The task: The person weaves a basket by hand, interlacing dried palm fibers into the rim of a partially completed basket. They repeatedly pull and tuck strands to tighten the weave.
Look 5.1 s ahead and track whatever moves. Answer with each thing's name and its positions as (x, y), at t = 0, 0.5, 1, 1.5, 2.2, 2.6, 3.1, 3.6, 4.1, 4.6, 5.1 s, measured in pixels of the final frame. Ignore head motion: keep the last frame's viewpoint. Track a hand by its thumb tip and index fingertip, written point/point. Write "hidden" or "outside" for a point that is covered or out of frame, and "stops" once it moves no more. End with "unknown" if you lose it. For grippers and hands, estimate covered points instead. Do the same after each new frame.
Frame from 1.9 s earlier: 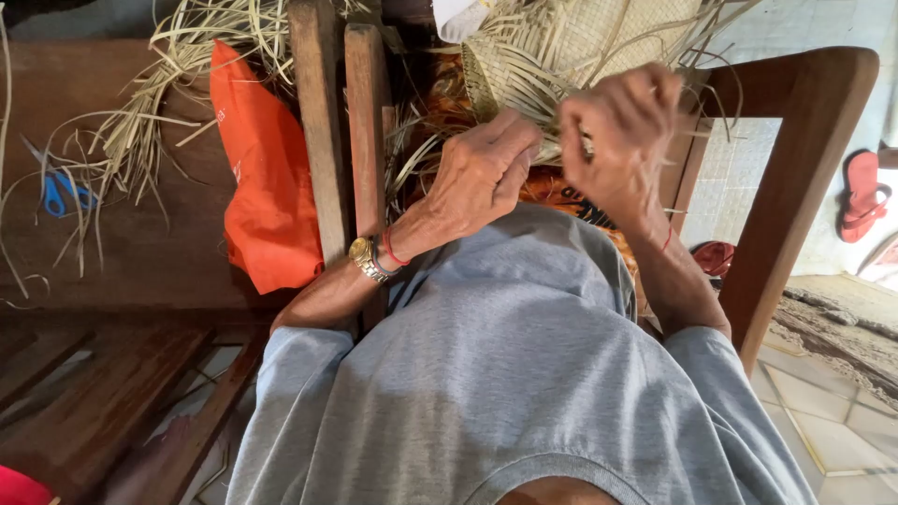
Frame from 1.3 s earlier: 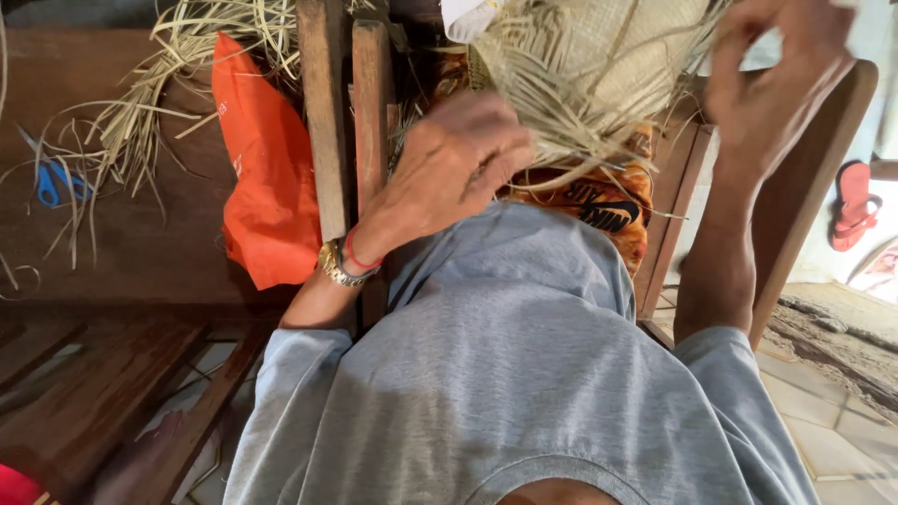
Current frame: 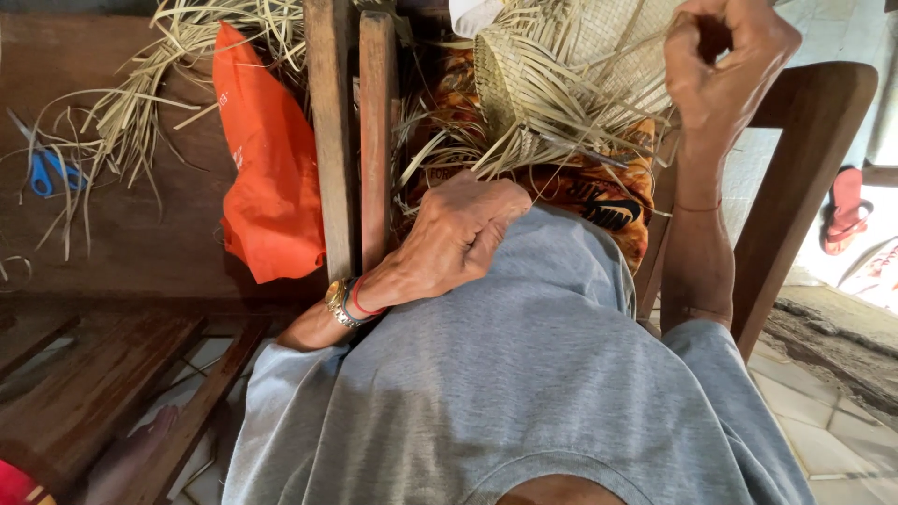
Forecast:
partly woven palm fiber basket: (582, 73) (586, 72) (585, 66) (583, 63) (598, 47) (598, 55) (593, 45) (592, 49) (582, 52) stops
slim metal weaving tool: (578, 149) (578, 149) hidden hidden hidden hidden hidden (569, 129) (550, 131) (581, 138) (579, 143)
left hand: (483, 218)/(506, 230) (482, 230)/(482, 250) (549, 148)/(552, 127) (535, 136)/(517, 161) (549, 121)/(545, 137) (511, 110)/(519, 112) (507, 113)/(507, 116) (522, 120)/(519, 118) (518, 119)/(517, 126) (511, 115)/(507, 122) (517, 119)/(508, 125)
right hand: (688, 23)/(674, 28) outside/(794, 2) (581, 130)/(570, 138) (567, 132)/(564, 134) (560, 138)/(563, 147) (610, 126)/(602, 125) (543, 128)/(554, 126) (556, 146)/(560, 139) (544, 130)/(552, 128) (559, 125)/(555, 122) (555, 129)/(553, 129)

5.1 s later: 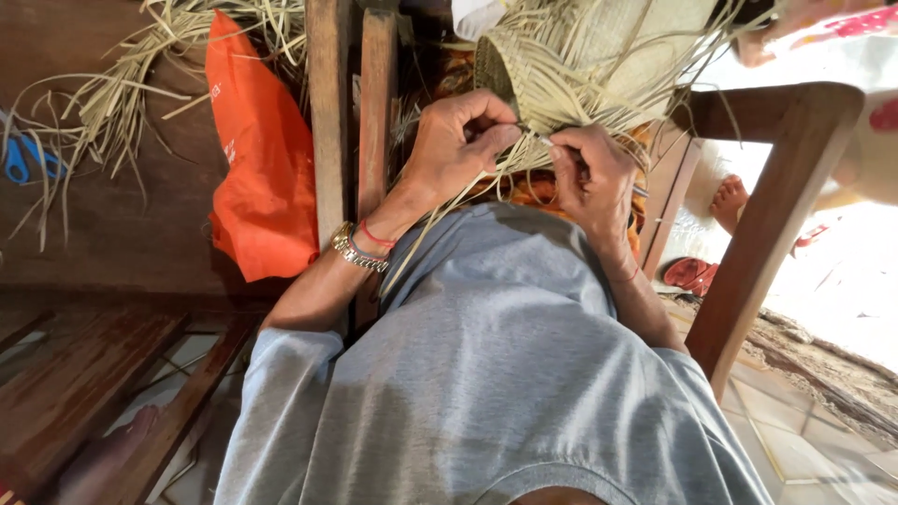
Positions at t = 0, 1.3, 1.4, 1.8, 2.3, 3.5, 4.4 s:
partly woven palm fiber basket: (589, 66) (601, 69) stops
slim metal weaving tool: (582, 159) (618, 187) (616, 185) (621, 192) (624, 203) (672, 230) hidden
left hand: (521, 130)/(512, 136) (535, 132)/(506, 141) (537, 132)/(504, 141) (544, 134)/(509, 143) (554, 140)/(521, 151) (560, 132)/(534, 145) (540, 98)/(529, 114)
right hand: (557, 141)/(555, 141) (576, 148)/(551, 133) (586, 152)/(554, 134) (594, 156)/(561, 139) (600, 174)/(566, 147) (646, 176)/(630, 145) (890, 211)/(873, 231)

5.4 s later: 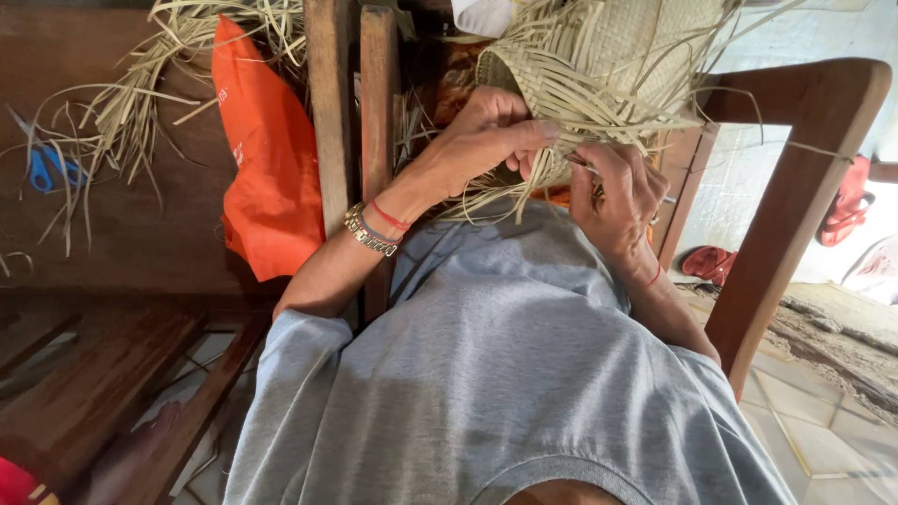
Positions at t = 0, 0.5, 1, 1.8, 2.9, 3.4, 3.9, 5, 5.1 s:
slim metal weaving tool: (620, 180) (618, 162) (615, 164) (619, 167) (710, 204) (718, 204) (665, 213) (624, 173) (624, 170)
left hand: (562, 130)/(539, 156) (547, 110)/(526, 129) (550, 109)/(529, 130) (556, 115)/(536, 136) (556, 115)/(526, 148) (542, 104)/(518, 128) (544, 105)/(514, 127) (537, 113)/(504, 128) (540, 112)/(505, 129)
right hand: (581, 151)/(580, 145) (569, 133)/(567, 123) (573, 134)/(570, 136) (578, 138)/(572, 132) (676, 150)/(680, 164) (704, 168)/(699, 178) (617, 160)/(593, 148) (582, 135)/(561, 122) (582, 131)/(557, 125)

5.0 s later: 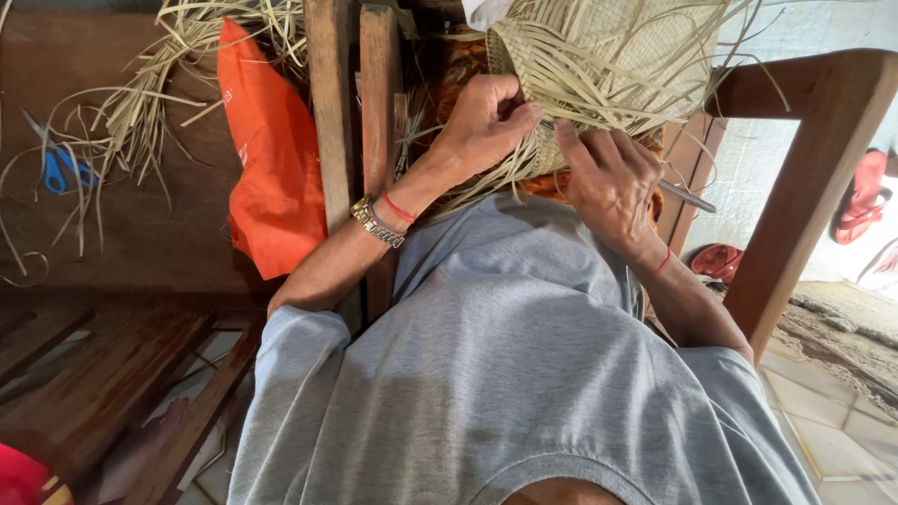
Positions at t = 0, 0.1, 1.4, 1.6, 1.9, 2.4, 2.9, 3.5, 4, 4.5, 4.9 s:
partly woven palm fiber basket: (599, 67) (599, 68) (600, 67) (603, 66) (602, 66) (604, 65) (606, 63) (606, 62) (614, 62) (612, 56) (614, 53)
slim metal weaving tool: (629, 167) (629, 165) (622, 150) (622, 149) (621, 147) (622, 148) (619, 149) (620, 144) (604, 128) (603, 149) (599, 149)
left hand: (540, 108)/(506, 124) (543, 107)/(508, 124) (521, 110)/(531, 116) (528, 123)/(537, 112) (509, 122)/(538, 115) (547, 106)/(528, 111) (541, 96)/(536, 108) (565, 145)/(551, 153) (612, 276)/(590, 268) (565, 139)/(566, 151) (576, 164)/(578, 172)
right hand: (586, 129)/(564, 116) (586, 125)/(560, 120) (570, 111)/(567, 120) (568, 111)/(566, 118) (562, 111)/(562, 111) (563, 110)/(563, 114) (570, 106)/(566, 110) (568, 108)/(562, 98) (565, 89)/(564, 98) (586, 135)/(580, 120) (593, 147)/(593, 151)

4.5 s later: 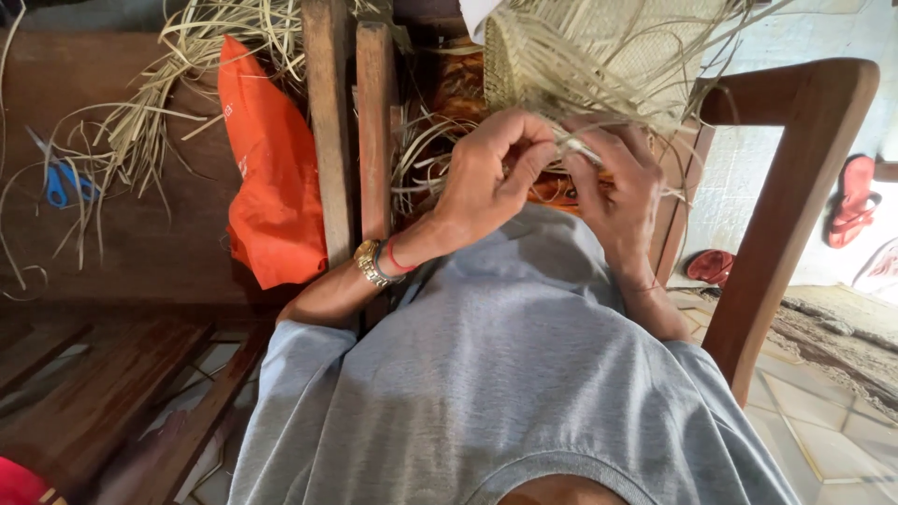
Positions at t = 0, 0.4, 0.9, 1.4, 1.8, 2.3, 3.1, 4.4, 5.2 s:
left hand: (550, 144)/(552, 155) (563, 168)/(565, 175) (562, 281)/(546, 288) (548, 203)/(552, 185) (545, 135)/(553, 112) (527, 121)/(533, 112) (505, 119)/(503, 131) (518, 120)/(510, 126) (529, 124)/(522, 118)
right hand: (571, 140)/(565, 126) (579, 152)/(580, 156) (597, 102)/(593, 105) (604, 104)/(607, 106) (546, 145)/(549, 150) (512, 182)/(512, 186) (546, 138)/(559, 133) (567, 142)/(561, 141) (568, 150)/(561, 146)

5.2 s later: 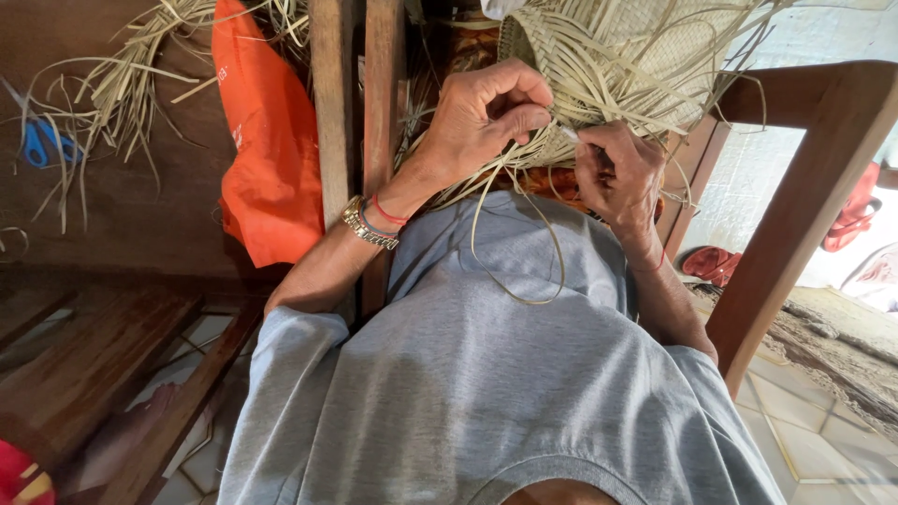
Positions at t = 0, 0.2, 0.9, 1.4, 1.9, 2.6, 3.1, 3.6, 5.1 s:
slim metal weaving tool: (596, 151) (597, 152) (619, 171) (619, 174) (638, 187) hidden hidden (670, 177) (688, 179)
left hand: (552, 115)/(546, 108) (550, 116)/(559, 105) (555, 109)/(545, 123) (559, 132)/(534, 127) (565, 126)/(544, 143) (563, 121)/(538, 135) (550, 103)/(528, 118) (555, 104)/(522, 119) (560, 97)/(531, 121)
right hand: (588, 144)/(581, 140) (587, 143)/(581, 141) (574, 135)/(575, 132) (575, 141)/(574, 139) (606, 156)/(578, 131) (682, 158)/(676, 132) (753, 166)/(748, 147) (612, 143)/(617, 127) (646, 144)/(637, 149)

